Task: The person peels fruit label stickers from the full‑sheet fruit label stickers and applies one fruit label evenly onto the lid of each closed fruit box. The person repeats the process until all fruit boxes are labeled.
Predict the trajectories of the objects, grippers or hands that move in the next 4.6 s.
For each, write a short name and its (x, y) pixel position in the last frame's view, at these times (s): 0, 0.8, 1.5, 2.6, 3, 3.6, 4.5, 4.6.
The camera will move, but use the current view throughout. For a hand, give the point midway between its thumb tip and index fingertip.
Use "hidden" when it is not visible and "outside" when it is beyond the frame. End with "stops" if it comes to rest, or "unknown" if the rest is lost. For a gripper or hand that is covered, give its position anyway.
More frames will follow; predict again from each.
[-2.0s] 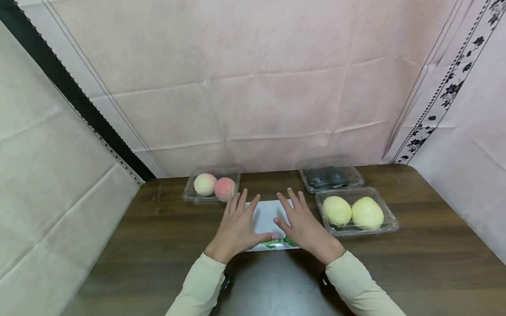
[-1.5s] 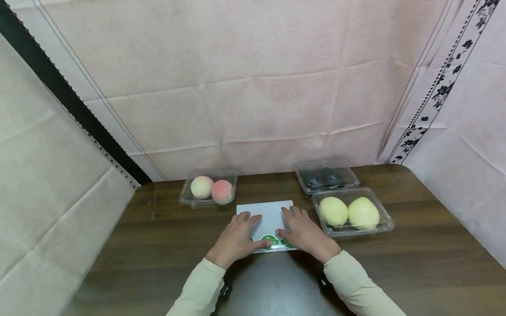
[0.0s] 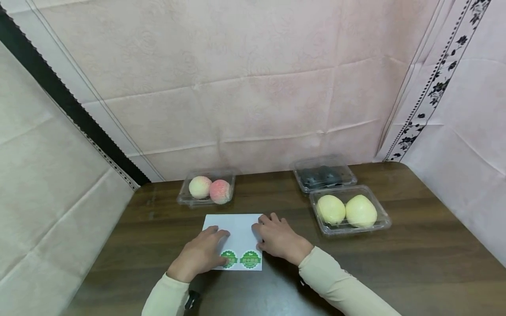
white sticker backing sheet: (233, 241) (214, 237) (203, 238) (191, 239) (190, 240) stops
clear plastic box of two yellow pears: (349, 211) (349, 211) (349, 211) (349, 211) (348, 210) (341, 215) (335, 216) (335, 216)
round green fruit label sticker: (251, 260) (235, 256) (223, 255) (209, 255) (208, 256) (206, 256) stops
left hand: (226, 250) (231, 244) (221, 245) (209, 245) (209, 245) (219, 230) (269, 216) (273, 215)
right hand: (254, 240) (237, 236) (258, 214) (362, 190) (362, 191) (358, 195) (353, 196) (353, 196)

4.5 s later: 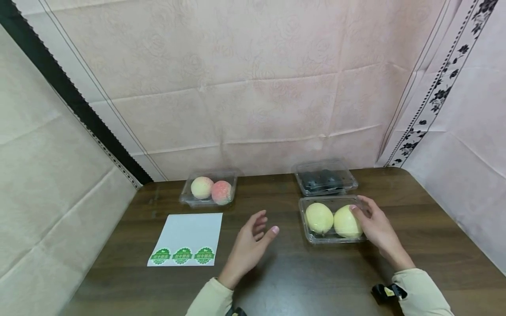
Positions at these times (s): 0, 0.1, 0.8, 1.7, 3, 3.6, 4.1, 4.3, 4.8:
clear plastic box of two yellow pears: (335, 219) (335, 220) (334, 219) (330, 220) (303, 221) (294, 221) (287, 220) stops
left hand: (269, 218) (274, 217) (305, 227) (302, 233) (270, 225) (261, 225) (255, 223) (253, 223) (251, 223)
right hand: (354, 200) (353, 200) (353, 200) (348, 200) (325, 205) (319, 206) (314, 214) (312, 215) (310, 215)

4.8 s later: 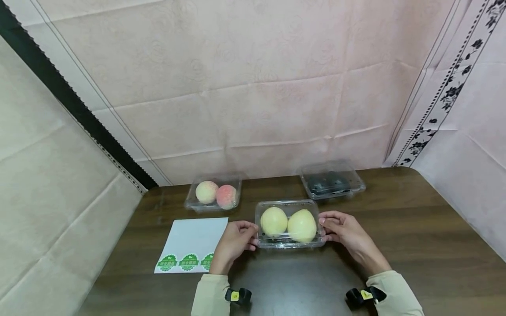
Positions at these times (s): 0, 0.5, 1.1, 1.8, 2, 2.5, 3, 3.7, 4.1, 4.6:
white sticker backing sheet: (194, 245) (194, 245) (194, 245) (194, 245) (194, 245) (194, 245) (194, 244) (199, 233) (202, 228) (197, 214)
round green fruit label sticker: (208, 262) (208, 262) (208, 262) (208, 262) (208, 262) (208, 262) (210, 261) (217, 249) (222, 243) (220, 225)
left hand: (256, 228) (252, 228) (252, 228) (233, 221) (211, 224) (186, 233) (186, 236) (185, 227) (185, 219) (182, 216)

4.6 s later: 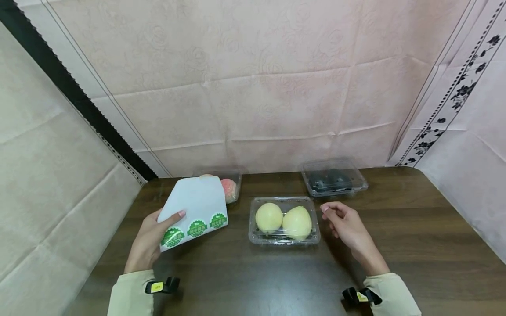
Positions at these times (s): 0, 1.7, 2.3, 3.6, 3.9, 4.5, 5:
white sticker backing sheet: (195, 209) (260, 207) (265, 207) (260, 198) (248, 190) stops
round green fruit label sticker: (218, 220) (289, 219) (291, 215) hidden hidden hidden (279, 217)
right hand: (321, 208) (290, 210) (294, 205) (277, 214) (275, 216) (277, 215) (281, 217)

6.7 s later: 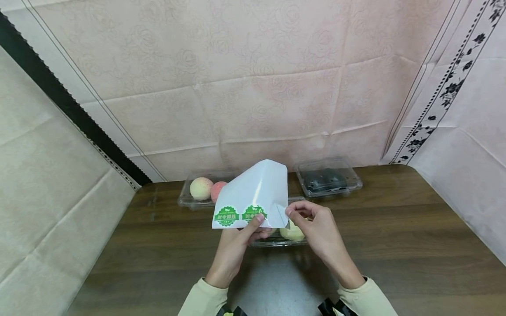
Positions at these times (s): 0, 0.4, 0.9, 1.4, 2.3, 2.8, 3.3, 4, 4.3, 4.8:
white sticker backing sheet: (255, 195) (255, 195) (254, 195) (250, 203) (221, 208) (195, 235) (192, 243) (190, 256) (190, 239) (190, 239)
round green fruit label sticker: (281, 215) (282, 215) (283, 212) (286, 209) (291, 206) (292, 205) (292, 204) (291, 205) (291, 205) (293, 200)
left hand: (260, 213) (258, 212) (256, 212) (254, 211) (225, 209) (201, 238) (193, 259) (177, 280) (182, 271) (252, 226)
right hand: (285, 211) (286, 211) (288, 209) (292, 207) (299, 202) (302, 201) (302, 200) (301, 201) (300, 202) (302, 198)

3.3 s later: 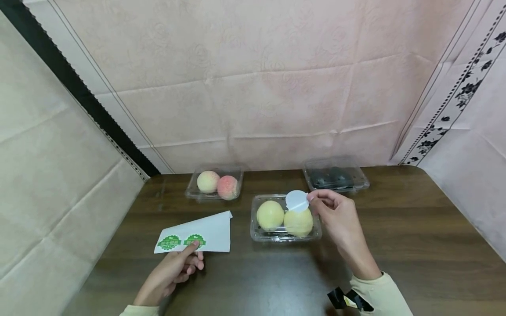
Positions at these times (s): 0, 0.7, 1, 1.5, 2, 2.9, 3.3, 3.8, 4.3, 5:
white sticker backing sheet: (198, 234) (196, 247) (196, 231) stops
round green fruit label sticker: (297, 201) (297, 202) (296, 202) (299, 197) (289, 199) (286, 204) (287, 199) (278, 206) (280, 214) (284, 210)
left hand: (199, 250) (182, 270) (187, 262) (256, 221) (286, 205) (282, 206) (279, 211) (265, 214) (266, 219) (268, 214)
right hand: (307, 197) (306, 199) (305, 199) (308, 196) (297, 200) (284, 210) (282, 210) (296, 199) (292, 209) (295, 211)

